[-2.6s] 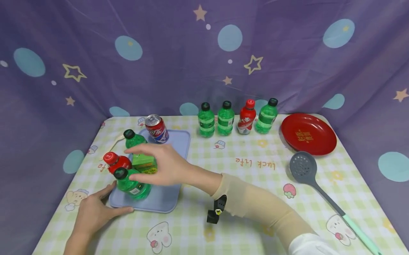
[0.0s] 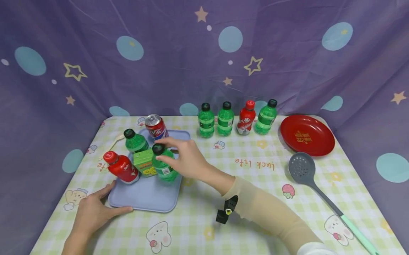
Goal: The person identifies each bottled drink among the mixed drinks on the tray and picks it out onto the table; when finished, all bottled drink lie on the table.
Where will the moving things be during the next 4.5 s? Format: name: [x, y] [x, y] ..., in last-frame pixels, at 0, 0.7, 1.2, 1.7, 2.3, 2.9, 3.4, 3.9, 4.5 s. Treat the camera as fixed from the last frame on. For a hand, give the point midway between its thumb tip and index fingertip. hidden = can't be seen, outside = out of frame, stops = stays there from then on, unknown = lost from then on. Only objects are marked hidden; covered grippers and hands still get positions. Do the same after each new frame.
green soda bottle with black cap: [165, 164] [198, 140] [206, 137] stops
right hand: [152, 150] [188, 124] [198, 121] [199, 123] [199, 124] [199, 125] [198, 125] [183, 114] [129, 123]

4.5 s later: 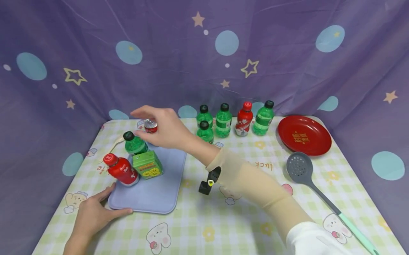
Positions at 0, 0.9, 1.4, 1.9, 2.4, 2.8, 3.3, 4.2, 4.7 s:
red bottle with red cap: [122, 171] [122, 171] [122, 171] [122, 169] [123, 169] [116, 161] [123, 147] [194, 125] [215, 120]
right hand: [128, 125] [98, 156] [102, 161] [106, 164] [110, 169] [104, 161] [110, 145] [183, 119] [207, 114]

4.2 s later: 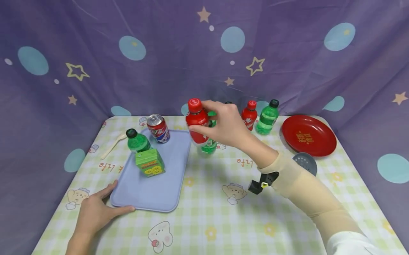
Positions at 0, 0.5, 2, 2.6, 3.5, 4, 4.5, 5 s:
red bottle with red cap: [198, 124] [220, 119] [230, 131] [231, 134] stops
right hand: [188, 118] [212, 113] [223, 126] [223, 129] [222, 130] [223, 127] [198, 103] [145, 112]

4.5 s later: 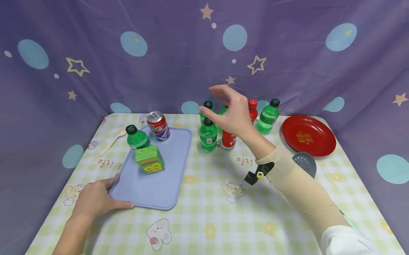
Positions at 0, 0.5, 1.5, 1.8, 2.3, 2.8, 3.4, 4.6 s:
green soda bottle with black cap: [139, 140] [139, 140] [139, 140] [139, 140] [138, 140] [138, 140] [135, 125] [221, 96]
right hand: [200, 100] [146, 108] [126, 128] [126, 131] [127, 136] [127, 137] [122, 118] [215, 88]

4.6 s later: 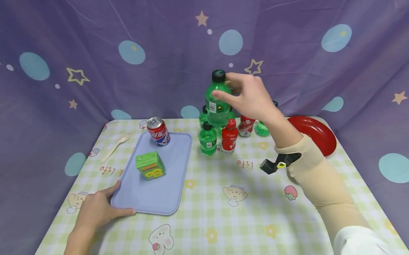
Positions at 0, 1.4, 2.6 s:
green soda bottle with black cap: [219, 101] [258, 119] [251, 137]
right hand: [212, 93] [253, 106] [249, 126]

